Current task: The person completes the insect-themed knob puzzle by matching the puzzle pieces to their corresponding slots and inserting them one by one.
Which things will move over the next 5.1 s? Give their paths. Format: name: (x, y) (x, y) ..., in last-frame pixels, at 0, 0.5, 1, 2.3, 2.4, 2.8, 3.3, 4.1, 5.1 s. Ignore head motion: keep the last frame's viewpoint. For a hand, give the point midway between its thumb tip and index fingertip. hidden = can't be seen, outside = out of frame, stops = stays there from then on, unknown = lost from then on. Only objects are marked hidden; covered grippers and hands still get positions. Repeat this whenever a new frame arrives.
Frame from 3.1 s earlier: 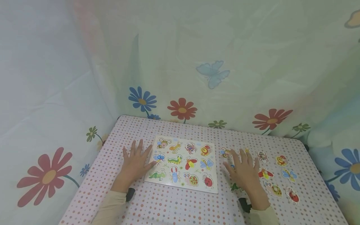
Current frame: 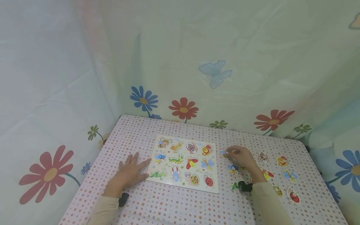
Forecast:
bee puzzle piece: (227, 154) (226, 154) (227, 153) (221, 152) (219, 152) (214, 150) (201, 149) (184, 145) (165, 144)
right hand: (235, 152) (235, 153) (235, 153) (228, 151) (227, 150) (221, 149) (209, 147) (192, 143) (175, 141)

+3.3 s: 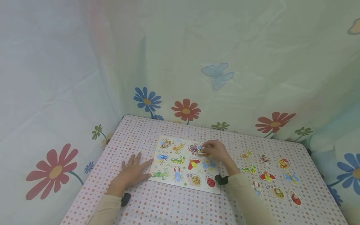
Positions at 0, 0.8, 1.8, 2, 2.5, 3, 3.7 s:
bee puzzle piece: (202, 149) (186, 146) (168, 144) stops
right hand: (210, 148) (194, 144) (177, 142) (175, 142) stops

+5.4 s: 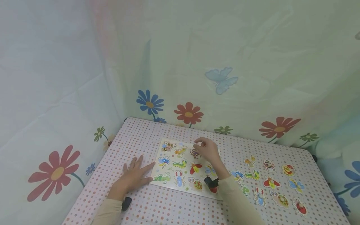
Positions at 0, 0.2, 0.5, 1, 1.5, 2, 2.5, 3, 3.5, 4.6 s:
right hand: (203, 144) (209, 144) (218, 146) (233, 148) (249, 149) (259, 152) (261, 156) (260, 159) stops

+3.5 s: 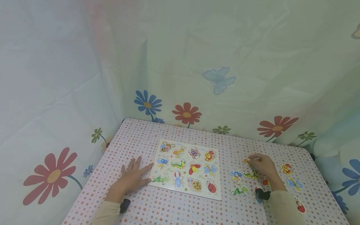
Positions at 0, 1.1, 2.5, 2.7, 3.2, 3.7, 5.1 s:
orange ant puzzle piece: (248, 161) (247, 160) (230, 156) (226, 154) (218, 153) (210, 151) (181, 152)
right hand: (258, 159) (256, 159) (239, 154) (236, 153) (228, 152) (218, 149) (190, 150)

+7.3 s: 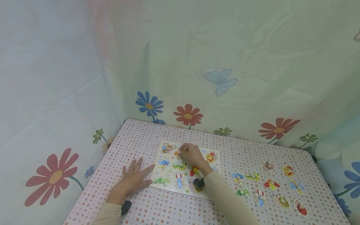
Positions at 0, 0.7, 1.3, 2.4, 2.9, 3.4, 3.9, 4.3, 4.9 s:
right hand: (187, 152) (195, 152) (208, 152) (241, 155) (259, 158) (275, 160) (282, 163) (280, 165) (279, 166)

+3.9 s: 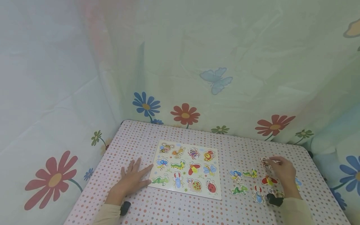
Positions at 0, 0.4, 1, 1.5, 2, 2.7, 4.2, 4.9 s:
striped spider puzzle piece: (265, 163) (265, 163) (266, 163) (265, 163) (265, 163) (254, 161) (220, 154) (205, 152)
right hand: (279, 160) (277, 162) (276, 162) (275, 164) (275, 163) (264, 160) (229, 153) (213, 150)

